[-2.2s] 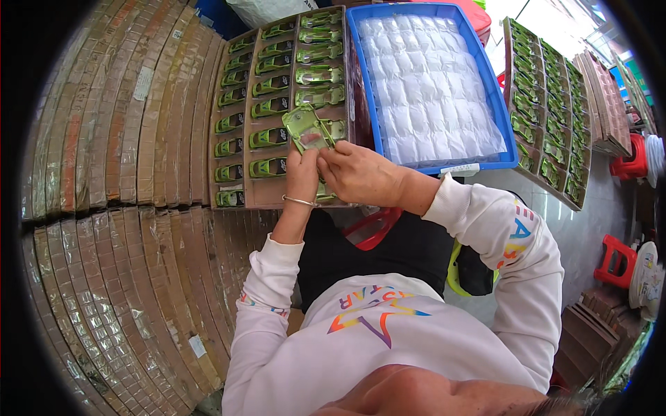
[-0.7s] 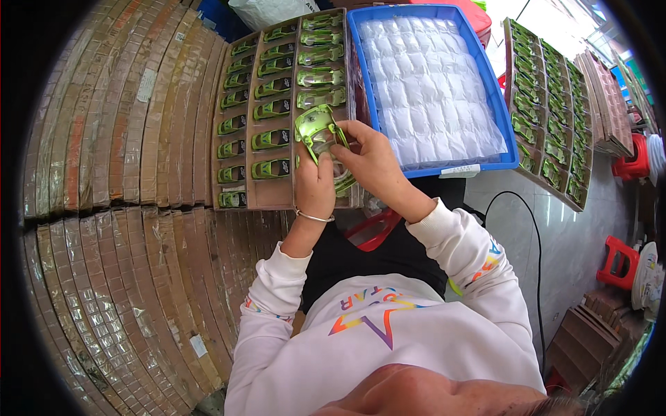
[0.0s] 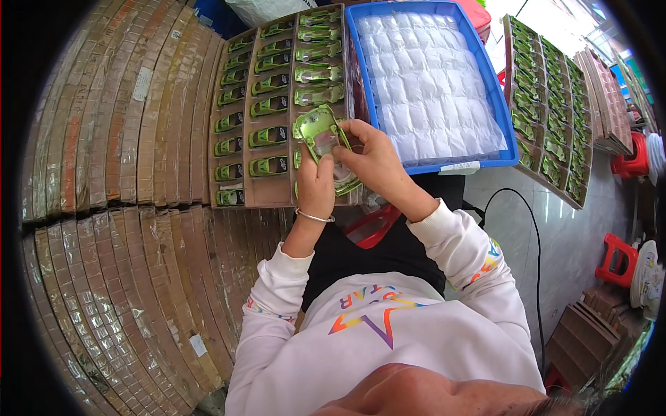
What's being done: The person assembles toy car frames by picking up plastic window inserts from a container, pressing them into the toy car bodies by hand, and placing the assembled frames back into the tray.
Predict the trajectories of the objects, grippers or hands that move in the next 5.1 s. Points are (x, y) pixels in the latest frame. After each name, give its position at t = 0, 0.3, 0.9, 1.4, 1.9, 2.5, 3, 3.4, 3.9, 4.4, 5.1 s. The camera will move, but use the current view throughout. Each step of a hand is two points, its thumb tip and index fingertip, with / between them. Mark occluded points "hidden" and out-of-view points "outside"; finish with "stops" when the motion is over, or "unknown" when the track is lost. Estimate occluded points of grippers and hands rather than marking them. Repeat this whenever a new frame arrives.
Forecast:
clear plastic window insert: (326, 142) (327, 145) (328, 147) (328, 156) (326, 155) (328, 149) (326, 146) (328, 144) (324, 147) (413, 121) hidden
left hand: (327, 155)/(327, 135) (329, 156)/(328, 137) (329, 154)/(332, 138) (316, 136)/(327, 134) (303, 131)/(327, 129) (304, 130)/(322, 129) (301, 132)/(325, 129) (306, 133)/(327, 129) (299, 131)/(323, 127) (294, 136)/(316, 130) (313, 135)/(322, 125)
right hand: (336, 150)/(333, 133) (337, 151)/(335, 134) (336, 151)/(334, 131) (344, 168)/(342, 152) (344, 180)/(349, 175) (340, 179)/(344, 171) (346, 175)/(335, 165) (348, 167)/(341, 155) (354, 163)/(343, 153) (414, 127)/(409, 119) (335, 171)/(340, 168)

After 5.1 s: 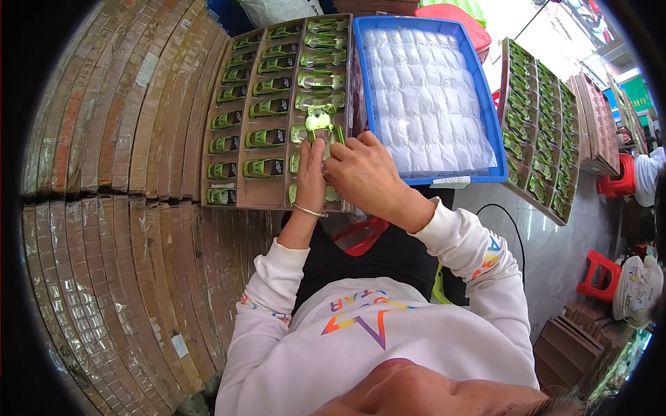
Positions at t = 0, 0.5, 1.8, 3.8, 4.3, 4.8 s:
green toy car body: (324, 133) (323, 127) (320, 130) (362, 147) (264, 194) (259, 194)
clear plastic window insert: (325, 148) (325, 144) (318, 141) (356, 151) hidden hidden
left hand: (316, 140)/(324, 131) (307, 139)/(320, 129) (315, 151)/(320, 135) (345, 152)/(338, 138) (252, 189)/(259, 182) (264, 177)/(267, 163)
right hand: (334, 177)/(340, 174) (335, 175)/(335, 165) (338, 179)/(335, 176) (397, 190)/(381, 175) (391, 187)/(374, 178) (419, 140)/(417, 131)

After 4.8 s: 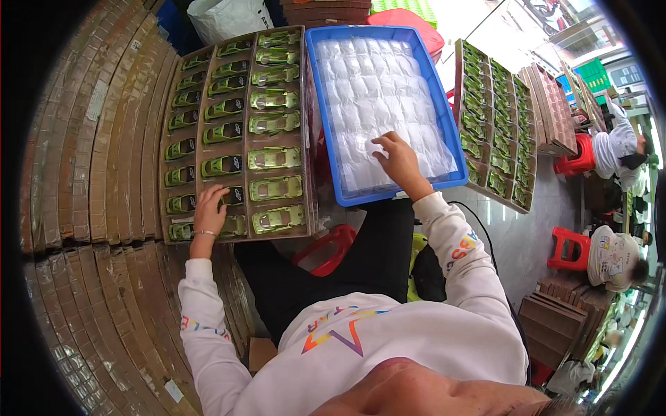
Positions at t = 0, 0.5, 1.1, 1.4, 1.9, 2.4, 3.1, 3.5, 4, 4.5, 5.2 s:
green toy car body: (226, 197) (225, 193) (229, 203) (258, 202) (268, 204) (264, 200) (267, 192) (264, 191) (260, 189) (261, 182) (224, 194)
clear plastic window insert: hidden (381, 143) (257, 204) (263, 210) (271, 207) (266, 203) (269, 194) (266, 194) (264, 194) (262, 190) hidden
left hand: (224, 206)/(225, 192) (226, 202)/(227, 181) (202, 198)/(227, 170) (226, 188)/(260, 170) (236, 185)/(270, 169) (236, 185)/(268, 168) (238, 180)/(269, 165) (240, 178)/(271, 168) (263, 197)/(259, 174) (262, 200)/(250, 178) (208, 193)/(218, 182)
right hand: (378, 153)/(374, 144) (378, 139)/(375, 134) (292, 211)/(284, 205) (295, 223)/(281, 216) (297, 226)/(292, 221) (296, 225)/(286, 217) (294, 223)/(283, 214) (300, 220)/(285, 216) (308, 215)/(287, 211) (280, 203)/(278, 190) (341, 169)/(335, 163)

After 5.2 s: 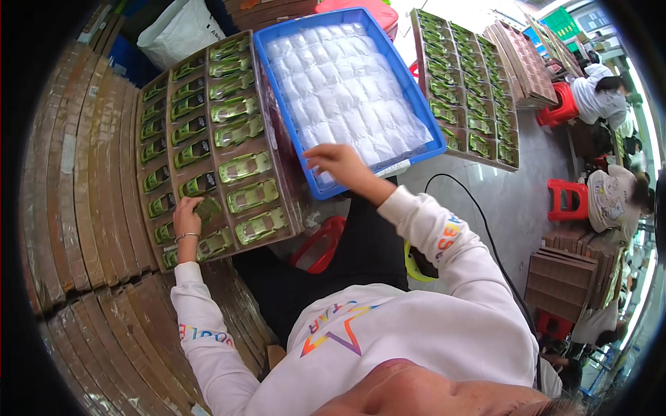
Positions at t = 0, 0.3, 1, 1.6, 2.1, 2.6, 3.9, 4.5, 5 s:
green toy car body: (198, 184) (198, 184) (196, 182) (190, 182) (245, 171) (256, 174) (253, 184) stops
clear plastic window insert: hidden hidden hidden (416, 85) (336, 133) (278, 179) (257, 190) (256, 187) (257, 184)
left hand: (191, 213)/(199, 200) (198, 212)/(204, 199) (198, 197)/(193, 184) (187, 193)/(172, 182) (225, 174)/(245, 152) (231, 172)/(255, 157) (231, 183)/(255, 167) stops
right hand: (313, 162)/(306, 157) (394, 129)/(392, 123) (407, 111)/(409, 107) (418, 83)/(423, 86) (332, 121)/(332, 110) (292, 181)/(282, 176) (284, 205)/(269, 199) (280, 205)/(269, 198) (286, 207)/(269, 196)

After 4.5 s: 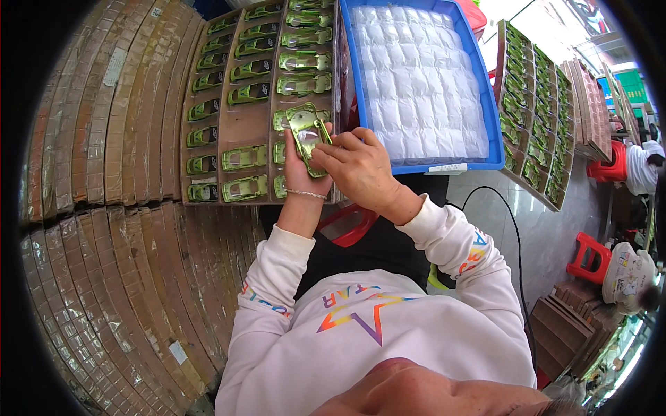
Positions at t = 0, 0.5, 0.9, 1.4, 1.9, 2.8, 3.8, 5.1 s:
green toy car body: (309, 138) (311, 135) (312, 135) (313, 133) (303, 124) (253, 125) (244, 121) (244, 121)
green toy car body: (249, 93) (249, 93) (249, 93) (249, 93) (249, 93) (249, 93) (252, 91) (270, 93)
clear plastic window insert: (311, 144) (313, 141) (313, 140) (313, 140) (307, 135) (254, 129) hidden hidden
clear plastic window insert: hidden hidden hidden hidden hidden hidden (391, 52) (362, 70)
left hand: (284, 131)/(314, 121) (286, 132)/(317, 121) (285, 131)/(319, 121) (288, 130)/(318, 125) (293, 125)/(312, 125) (244, 136)/(242, 120) (251, 108)/(256, 90) (253, 99)/(273, 86)
right hand: (331, 168)/(322, 158) (336, 173)/(322, 157) (335, 171)/(320, 157) (330, 171)/(316, 157) (326, 170)/(315, 159) (381, 151)/(367, 144) (393, 52)/(393, 50) (371, 64)/(374, 64)

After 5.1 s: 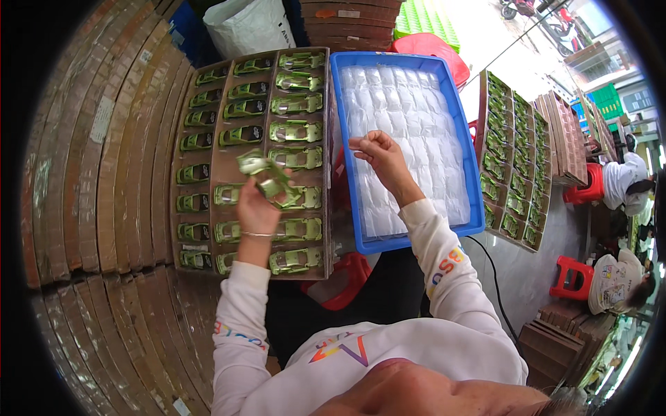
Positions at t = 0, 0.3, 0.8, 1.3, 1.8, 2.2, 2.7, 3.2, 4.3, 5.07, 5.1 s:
green toy car body: (266, 177) (318, 209) (330, 231) (330, 241) (335, 254) (334, 251) (332, 249) (330, 244) (321, 226) (308, 219) (306, 220)
clear plastic window insert: (355, 147) (332, 202) (345, 224) (351, 239) (327, 235) (324, 233) (322, 233) (319, 229) (311, 218) (300, 211) (298, 211)
left hand: (248, 178)/(267, 162) (315, 190)/(329, 186) (339, 215)/(332, 199) (296, 202)/(327, 204) (297, 208)/(328, 203) (298, 210)/(328, 203) (294, 206)/(324, 203) (292, 207)/(323, 201) (292, 204)/(310, 202) (299, 217)/(302, 204) (298, 217)/(301, 204)
right hand: (364, 141)/(366, 141) (354, 201)/(353, 200) (362, 240)/(351, 219) (361, 251)/(361, 240) (347, 258)/(336, 247) (342, 257)/(334, 246) (342, 258)/(333, 249) (338, 255)/(330, 247) (325, 247)/(320, 240) (322, 242)/(317, 234) (321, 242)/(313, 233)

